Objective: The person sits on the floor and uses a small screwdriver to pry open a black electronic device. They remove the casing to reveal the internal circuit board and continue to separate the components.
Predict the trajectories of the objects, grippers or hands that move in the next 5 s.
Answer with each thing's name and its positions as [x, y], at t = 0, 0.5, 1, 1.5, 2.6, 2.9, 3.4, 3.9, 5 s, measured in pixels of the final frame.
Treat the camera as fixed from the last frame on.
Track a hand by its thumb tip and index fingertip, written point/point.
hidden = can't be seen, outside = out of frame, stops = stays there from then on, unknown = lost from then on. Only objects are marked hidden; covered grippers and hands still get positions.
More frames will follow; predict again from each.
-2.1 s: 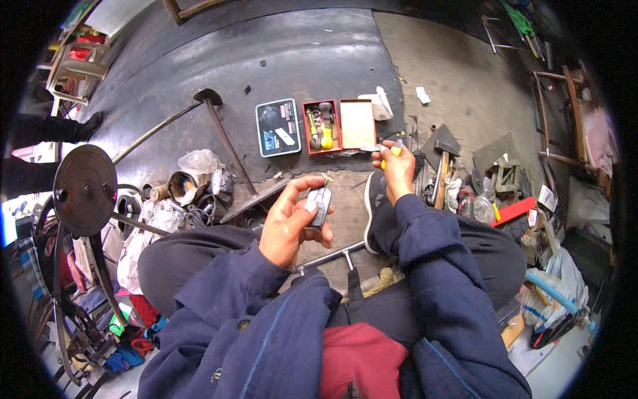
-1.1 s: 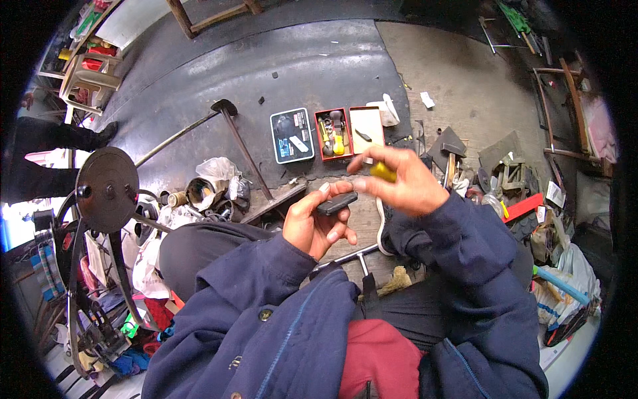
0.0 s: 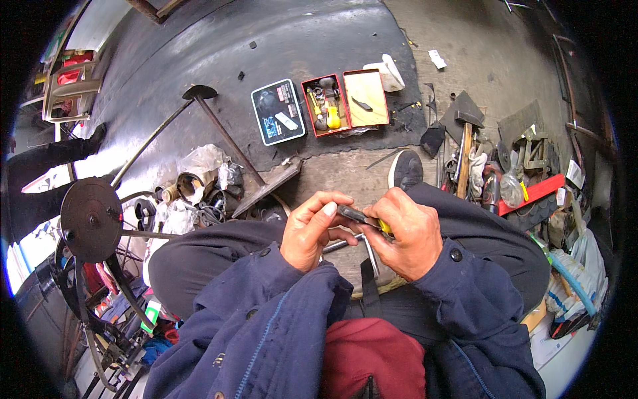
yellow-handled screwdriver: [382, 225] [388, 219] [388, 207] [385, 207] [379, 214] [376, 218] stops
black key fob casing: [352, 214] [360, 211] [356, 207] [352, 206] [348, 211] [345, 210] [350, 212] [349, 212] [338, 198]
left hand: [330, 204]/[347, 199] [333, 204]/[349, 197] [342, 211]/[347, 195] [348, 220]/[350, 211] [352, 230]/[358, 209] [350, 229]/[350, 208] [349, 234]/[344, 202] [346, 231]/[344, 199] [350, 220]/[348, 187]
right hand: [368, 228]/[373, 215] [368, 224]/[378, 211] [362, 210]/[365, 211] [359, 210]/[363, 210] [355, 218]/[359, 215] [351, 223]/[359, 214] [347, 225]/[353, 220] [353, 223]/[355, 220] [360, 214]/[354, 201]

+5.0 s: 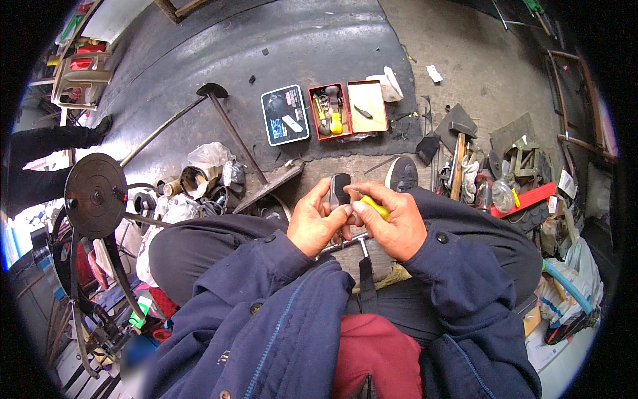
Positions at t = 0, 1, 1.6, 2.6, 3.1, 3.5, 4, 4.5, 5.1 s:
yellow-handled screwdriver: [372, 205] [364, 218] [364, 215] [367, 212] [368, 209] [367, 211] [361, 213] [386, 196] [387, 199]
black key fob casing: [340, 192] [345, 201] [345, 201] [345, 202] [343, 201] [343, 201] [343, 199] [348, 198] [360, 202]
left hand: [350, 211]/[349, 182] [349, 218]/[351, 191] [348, 217]/[351, 192] [342, 217]/[347, 188] [345, 217]/[347, 188] [345, 216]/[348, 185] [343, 213]/[349, 185] [353, 216]/[359, 193] [350, 213]/[365, 197]
right hand: [361, 202]/[355, 191] [354, 218]/[357, 209] [355, 214]/[357, 206] [354, 209]/[354, 205] [352, 206]/[354, 200] [355, 208]/[358, 198] [355, 214]/[358, 198] [362, 204]/[369, 184] [364, 203]/[368, 191]

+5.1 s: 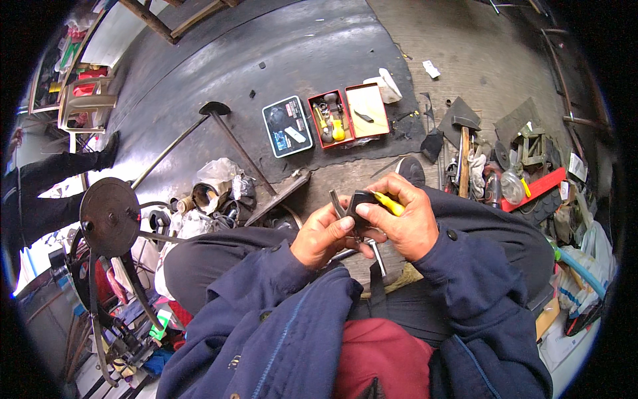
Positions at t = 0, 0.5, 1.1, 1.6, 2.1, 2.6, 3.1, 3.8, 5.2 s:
yellow-handled screwdriver: [388, 203] [388, 200] [388, 202] [386, 204] [419, 132] [387, 122] [377, 118] [406, 213] [409, 198]
black key fob casing: [361, 208] [362, 211] [363, 222] [366, 226] [366, 215] [333, 197] [334, 187] [340, 227] [349, 227]
metal key blade: [337, 204] [340, 198] [351, 207] [353, 211] [394, 136] [367, 126] [360, 124] stops
left hand: [351, 220]/[366, 203] [346, 209]/[369, 202] [357, 220]/[371, 208] [360, 223]/[376, 213] [357, 216]/[368, 204] [331, 203]/[338, 190] [352, 204]/[356, 181] [354, 242]/[365, 229] [373, 238]/[387, 216]
right hand: [365, 209]/[369, 197] [365, 205]/[367, 200] [366, 203]/[364, 196] [366, 201]/[367, 196] [404, 125]/[407, 128] [378, 119]/[384, 118] [357, 128]/[360, 126] [385, 224]/[379, 203] [392, 198]/[394, 186]

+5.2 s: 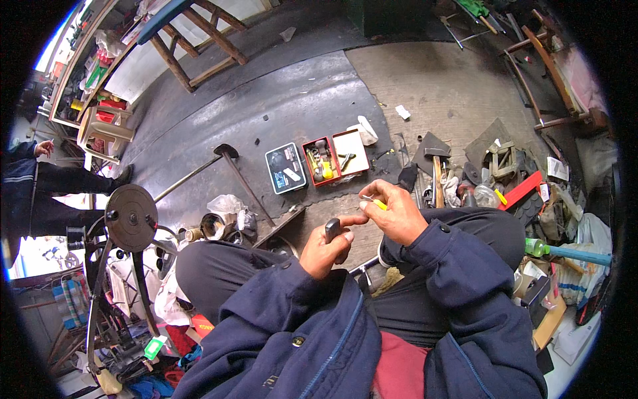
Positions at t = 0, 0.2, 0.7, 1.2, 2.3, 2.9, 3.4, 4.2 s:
yellow-handled screwdriver: [379, 204] [375, 205] [368, 213] [361, 231] [356, 237] [367, 213] [366, 215] [370, 211]
black key fob casing: [332, 229] [330, 223] [337, 227] [325, 229] [337, 234] [336, 228] [341, 227] [346, 218]
left hand: [352, 236]/[363, 220] [346, 230]/[352, 212] [356, 233]/[346, 221] [349, 233]/[332, 230] [346, 236]/[339, 229] [359, 239]/[351, 214] [359, 239]/[356, 209] [347, 224]/[350, 201]
right hand: [364, 204]/[367, 198] [364, 206]/[365, 195] [356, 216]/[351, 210] [352, 234]/[350, 224] [356, 240]/[354, 232] [351, 224]/[348, 215] [349, 225]/[345, 218] [353, 219]/[351, 215]

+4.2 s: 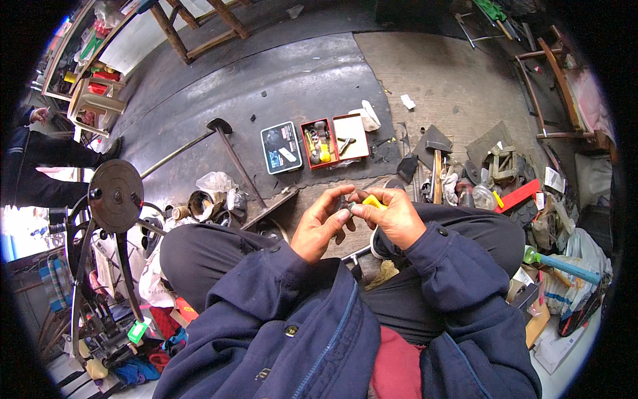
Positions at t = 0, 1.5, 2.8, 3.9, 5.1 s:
yellow-handled screwdriver: [372, 201] [378, 192] [382, 192] [377, 200] [407, 191]
black key fob casing: [346, 206] [323, 208] [340, 213] [347, 217] [335, 191]
green circuit board: hidden [352, 204] [358, 203] [352, 203] [401, 167]
left hand: [348, 213]/[351, 189] [319, 200]/[323, 188] [334, 207]/[340, 200] [347, 216]/[347, 219] [329, 198]/[333, 202]
right hand: [354, 208]/[352, 203] [364, 200]/[357, 189] [369, 195]/[361, 185] [361, 205]/[366, 189] [419, 173]/[392, 171]

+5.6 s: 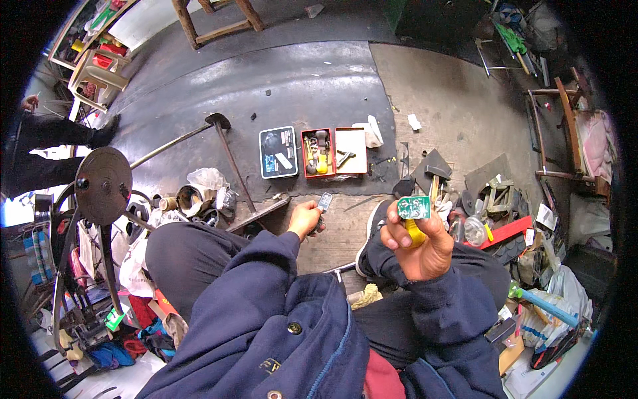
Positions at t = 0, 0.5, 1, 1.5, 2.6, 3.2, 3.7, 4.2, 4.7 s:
yellow-handled screwdriver: [415, 231] [407, 219] [405, 222] [399, 232] [344, 233] [337, 227] [335, 231] [336, 232] [340, 231]
black key fob casing: [324, 203] [349, 192] [346, 186] [345, 187] stops
green circuit board: [414, 207] [409, 204] [402, 201] [394, 198] [305, 202] stops
left hand: [322, 208]/[324, 213] [345, 195]/[341, 197] [335, 190]/[332, 186] [386, 213]/[394, 181] [297, 209]/[314, 200] [296, 211]/[310, 203] [299, 214]/[312, 207] stops
right hand: [432, 216]/[401, 208] [423, 205]/[398, 206] [414, 205]/[393, 203] [403, 205]/[384, 199] [332, 225]/[334, 214] [323, 226]/[327, 217] stops

